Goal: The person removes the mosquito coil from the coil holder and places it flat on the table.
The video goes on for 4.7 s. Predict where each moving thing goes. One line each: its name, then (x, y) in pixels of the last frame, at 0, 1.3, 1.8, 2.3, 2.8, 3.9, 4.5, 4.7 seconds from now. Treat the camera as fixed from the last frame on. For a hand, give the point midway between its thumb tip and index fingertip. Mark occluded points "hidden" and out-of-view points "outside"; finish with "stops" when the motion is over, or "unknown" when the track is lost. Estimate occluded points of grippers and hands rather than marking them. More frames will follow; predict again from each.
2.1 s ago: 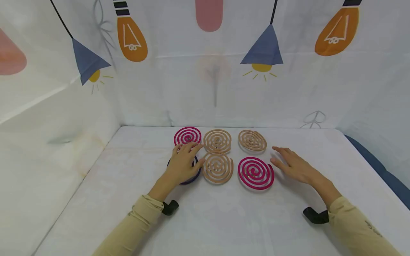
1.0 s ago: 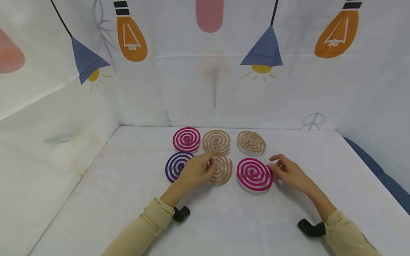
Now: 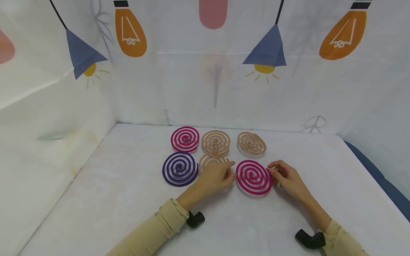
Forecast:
magenta mosquito coil: (254, 176) (252, 177) (252, 176) (253, 176) (253, 175) (250, 153) (256, 152) (258, 153)
left hand: (236, 170) (238, 174) (238, 174) (238, 175) (239, 174) (236, 151) (243, 150) (244, 150)
right hand: (271, 170) (270, 171) (271, 170) (272, 168) (272, 167) (270, 146) (275, 145) (276, 146)

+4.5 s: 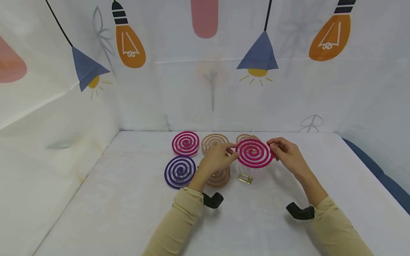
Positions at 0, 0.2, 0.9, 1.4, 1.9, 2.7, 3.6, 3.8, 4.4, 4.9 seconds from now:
magenta mosquito coil: (254, 153) (255, 153) (256, 152) (262, 154) (265, 156) (270, 159) (272, 164) (272, 165) (272, 167) (272, 169)
left hand: (240, 151) (242, 151) (244, 147) (248, 152) (253, 154) (258, 156) (261, 161) (261, 162) (262, 167) (261, 171)
right hand: (271, 145) (272, 146) (274, 146) (278, 147) (283, 149) (287, 153) (287, 159) (287, 160) (286, 163) (286, 165)

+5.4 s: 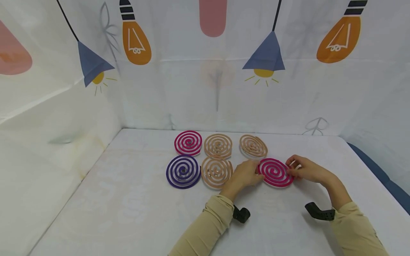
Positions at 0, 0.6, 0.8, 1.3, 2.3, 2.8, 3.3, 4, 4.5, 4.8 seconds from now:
left hand: (264, 175) (264, 172) (264, 172) (263, 173) (262, 175) (261, 176) (261, 173) (261, 166) (257, 157) (254, 153)
right hand: (289, 171) (288, 172) (287, 172) (288, 173) (287, 172) (286, 173) (286, 171) (287, 167) (284, 158) (282, 157)

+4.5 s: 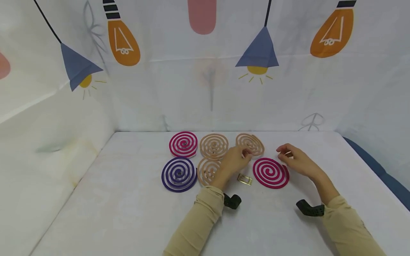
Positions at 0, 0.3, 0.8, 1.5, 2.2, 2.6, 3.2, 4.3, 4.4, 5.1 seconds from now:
left hand: (254, 156) (250, 152) (246, 145) (242, 143) (241, 142) (241, 143) (240, 143) (241, 142) stops
right hand: (281, 155) (279, 154) (272, 150) (265, 144) (265, 144) (265, 145) (264, 145) (265, 143) stops

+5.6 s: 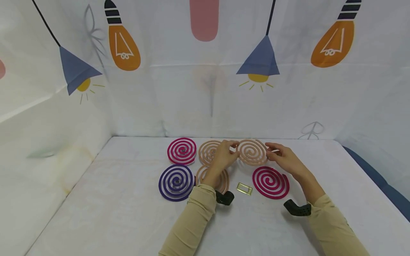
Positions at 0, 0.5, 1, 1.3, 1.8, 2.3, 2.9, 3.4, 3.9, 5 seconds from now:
tan mosquito coil: (252, 152) (254, 155) (256, 158) (257, 159) (259, 160) (260, 162) (263, 165) (264, 167) (265, 171) (269, 176)
left hand: (241, 149) (243, 149) (246, 152) (247, 152) (248, 153) (249, 154) (252, 157) (253, 159) (255, 162) (259, 167)
right hand: (269, 149) (270, 151) (271, 152) (272, 152) (271, 153) (273, 156) (274, 158) (276, 161) (277, 166) (280, 170)

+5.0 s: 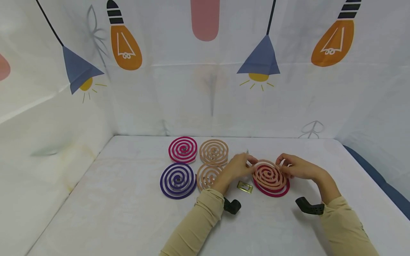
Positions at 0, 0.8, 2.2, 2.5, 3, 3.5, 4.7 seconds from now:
right hand: (280, 168) (281, 170) (283, 174) stops

